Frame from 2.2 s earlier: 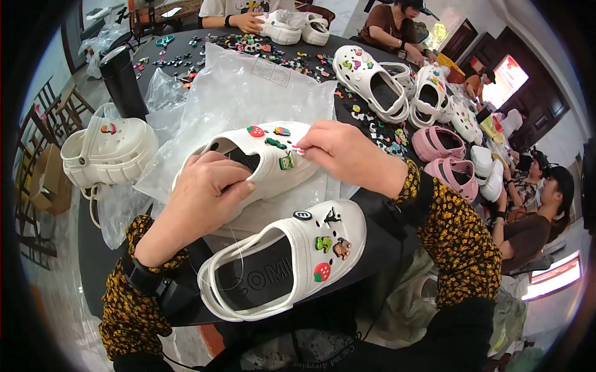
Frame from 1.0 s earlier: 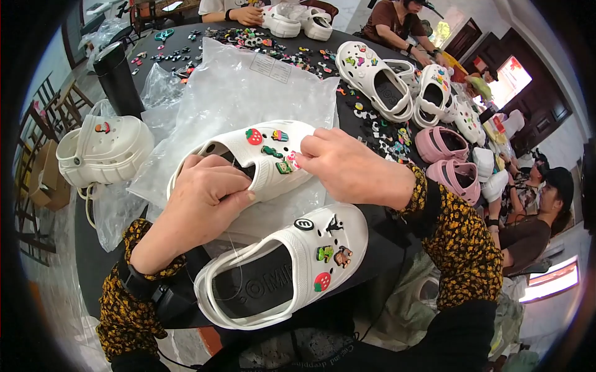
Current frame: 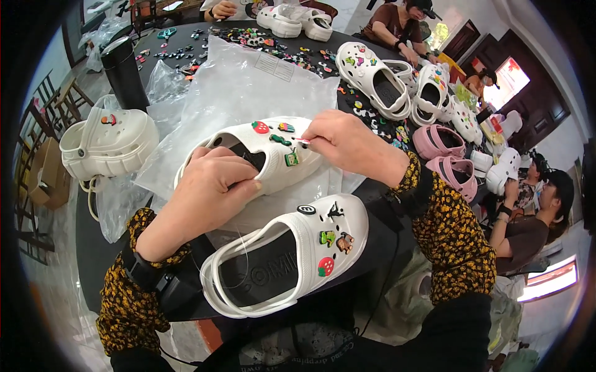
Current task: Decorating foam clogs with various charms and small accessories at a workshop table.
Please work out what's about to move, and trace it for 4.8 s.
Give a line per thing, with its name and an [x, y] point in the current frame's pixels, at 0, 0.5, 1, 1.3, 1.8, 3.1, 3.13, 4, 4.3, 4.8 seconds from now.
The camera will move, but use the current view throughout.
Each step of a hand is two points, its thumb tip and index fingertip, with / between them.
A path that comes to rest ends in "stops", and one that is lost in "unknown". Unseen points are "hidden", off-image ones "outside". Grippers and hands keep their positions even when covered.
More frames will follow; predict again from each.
white clog with strawberry and popcorn charms: [257, 157] [260, 159] [260, 159] [261, 162] [260, 163] [259, 160] [259, 160] [277, 161] [284, 166] [267, 170]
small pink and white charm: [301, 141] [309, 144] [306, 148] [310, 151] [306, 156] [302, 162] [302, 162] [322, 163] [329, 170] hidden
left hand: [254, 187]/[250, 183] [257, 186]/[253, 183] [257, 186]/[253, 185] [257, 186]/[254, 185] [258, 192]/[256, 184] [258, 190]/[254, 187] [257, 191]/[254, 187] [252, 198]/[272, 182] [255, 203]/[277, 189] [228, 149]/[243, 136]
right hand: [312, 144]/[312, 141] [319, 146]/[320, 141] [316, 146]/[319, 145] [320, 147]/[322, 145] [317, 155]/[318, 151] [330, 171]/[307, 166] [330, 171]/[307, 166] [348, 150]/[338, 137] [357, 160]/[347, 141] [300, 231]/[278, 184]

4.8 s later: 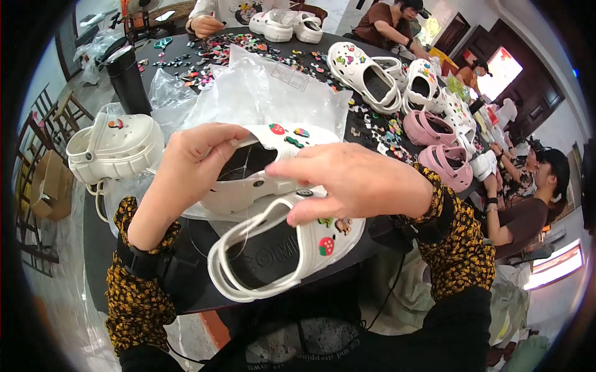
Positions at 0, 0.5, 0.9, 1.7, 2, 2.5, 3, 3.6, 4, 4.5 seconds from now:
white clog with strawberry and popcorn charms: [265, 163] [255, 160] [271, 154] [328, 134] [402, 92] [457, 99] hidden hidden hidden hidden
white clog with strawberry and eight-ball charms: [291, 245] [281, 236] [276, 239] [334, 214] [414, 162] [428, 113] stops
clear plastic slipper bag: hidden hidden hidden hidden hidden hidden hidden [458, 253] [459, 251] [473, 265]
left hand: [228, 146]/[241, 133] [186, 107]/[198, 96] [197, 128]/[203, 124] [221, 168]/[229, 157] [223, 178]/[226, 172] [217, 175]/[218, 170] [207, 168]/[209, 161] [203, 166]/[205, 160] [207, 164]/[208, 159] [230, 196]/[234, 170]
right hand: [298, 216]/[275, 174] [279, 195]/[284, 175] [272, 195]/[288, 185] [355, 164]/[360, 154] [441, 119]/[442, 114] [449, 137]/[456, 125] [467, 186]/[468, 180] [437, 277]/[445, 274] [444, 271]/[447, 272] [510, 254]/[506, 254]

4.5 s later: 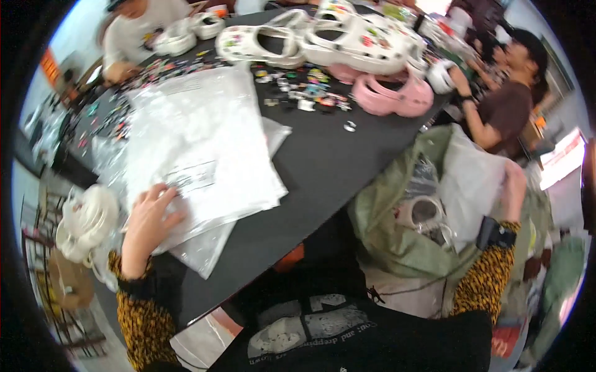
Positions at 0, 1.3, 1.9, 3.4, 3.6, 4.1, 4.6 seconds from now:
clear plastic slipper bag: [468, 186] [354, 122] [276, 130] [280, 137] [276, 139] [240, 127] [163, 167]
white clog with letter A and pink round charms: hidden hidden [272, 167] [265, 163] [265, 164] [228, 156] [145, 199]
white clog with pink dress and colorful charms: hidden hidden [270, 94] [281, 102] [271, 103] [242, 79] [172, 141]
left hand: [178, 217]/[173, 193] [143, 185]/[131, 163] [146, 246]/[146, 231] [198, 171]/[182, 146] [194, 163]/[188, 144] [130, 144]/[135, 122] [116, 144]/[114, 127]
right hand: [507, 163]/[503, 163] outside [233, 23]/[228, 25] [333, 96]/[333, 88] [322, 99]/[319, 89] [297, 92]/[296, 62] [230, 128]/[219, 119]

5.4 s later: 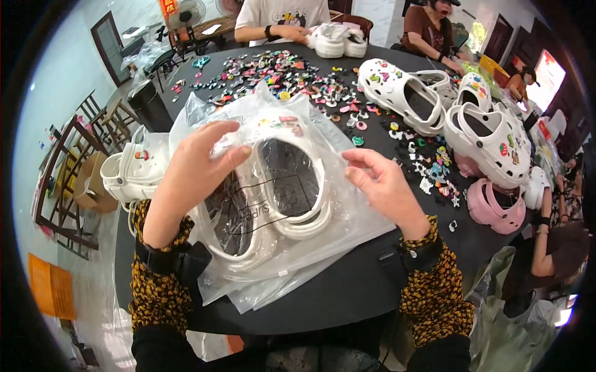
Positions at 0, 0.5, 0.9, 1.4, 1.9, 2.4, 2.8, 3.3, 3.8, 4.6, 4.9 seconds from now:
clear plastic slipper bag: [265, 193] [266, 195] [280, 185] [281, 184] [294, 172] [299, 168] [301, 167] [306, 182] [301, 181] [288, 187] [279, 188]
white clog with letter A and pink round charms: [228, 206] [227, 204] [242, 191] [238, 192] [259, 176] [262, 177] [264, 175] [262, 182] [260, 184] [274, 186] [269, 183]
white clog with pink dress and colorful charms: [287, 172] [290, 174] [297, 158] [297, 159] [308, 140] [314, 136] [316, 136] [318, 146] [309, 145] [298, 145] [291, 143]
left hand: [245, 150]/[235, 125] [234, 142]/[231, 143] [210, 112]/[221, 118] [216, 115]/[219, 114] [310, 230]/[294, 216] [316, 256]/[309, 234] [304, 238]/[302, 233] [301, 260]/[294, 261] [299, 274]/[296, 277] [212, 126]/[209, 127] [210, 128]/[208, 132]
right hand: [346, 170]/[345, 156] [353, 205]/[339, 173] [401, 132]/[396, 121] [316, 228]/[320, 222] [349, 178]/[349, 170] [364, 179]/[363, 171] [365, 179]/[366, 173] [387, 160]/[388, 155] [402, 147]/[402, 141] [344, 228]/[343, 221] [379, 200]/[379, 195]

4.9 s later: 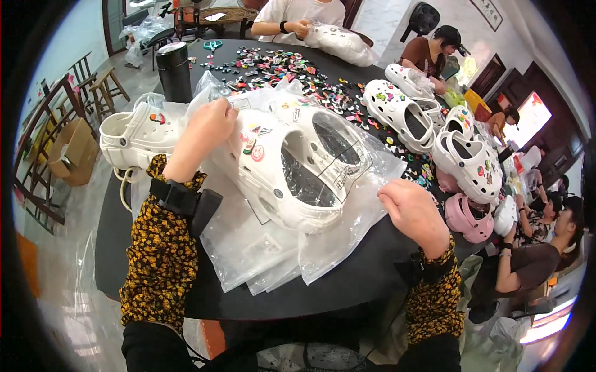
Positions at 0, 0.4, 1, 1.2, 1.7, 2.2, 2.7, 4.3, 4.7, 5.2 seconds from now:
clear plastic slipper bag: [305, 175] [308, 171] [312, 167] [313, 165] [332, 170] [366, 185] [359, 188] [366, 155] [362, 165] [338, 177]
white clog with letter A and pink round charms: [284, 172] [288, 170] [297, 172] [302, 173] [327, 184] [363, 225] [359, 234] [399, 227] [405, 254] [415, 267]
white clog with pink dress and colorful charms: [321, 138] [323, 135] [323, 133] [325, 134] [356, 137] [384, 149] [379, 159] [428, 160] [424, 179] [430, 195]
left hand: [232, 108]/[226, 113] [236, 112]/[228, 116] [248, 119]/[241, 120] [250, 123]/[243, 123] [244, 111]/[240, 113] [267, 111]/[258, 120] [264, 93]/[268, 103] [243, 100]/[239, 114] [263, 81]/[275, 90] [288, 74]/[293, 86]
right hand: [384, 198]/[383, 195] [376, 218]/[370, 210] [343, 190]/[348, 156] [350, 187]/[352, 165] [391, 176]/[390, 169] [429, 223]/[434, 213] [427, 225]/[429, 216] [460, 239]/[462, 232] [465, 242]/[470, 231] [454, 254]/[457, 242]

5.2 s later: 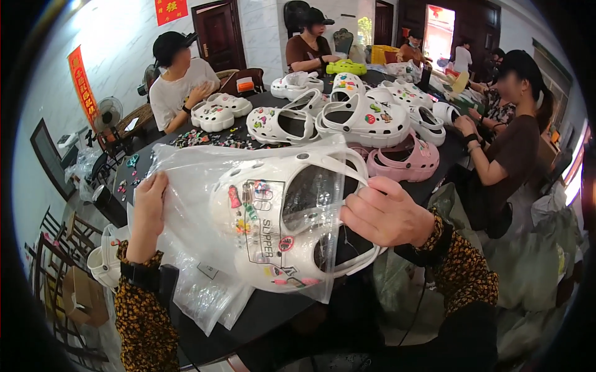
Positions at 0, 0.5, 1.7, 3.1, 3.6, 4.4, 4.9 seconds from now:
clear plastic slipper bag: [250, 214] [190, 236] [198, 220] [202, 225] stops
white clog with letter A and pink round charms: [303, 258] [337, 225] [332, 229] [291, 179] [178, 229] stops
white clog with pink dress and colorful charms: [284, 191] [347, 159] [346, 187] hidden [225, 241] [229, 241] [205, 252]
left hand: [162, 171]/[171, 176] [113, 188]/[121, 189] [137, 153]/[135, 138] [231, 273]/[231, 237] [151, 234]/[153, 220] [233, 275]/[237, 258] [173, 290]/[189, 274]
right hand: [358, 218]/[346, 208] [388, 192]/[387, 180] [378, 212]/[377, 200] [346, 162]/[334, 152] [215, 266]/[196, 236] [251, 171]/[242, 169] [244, 204]/[236, 201]

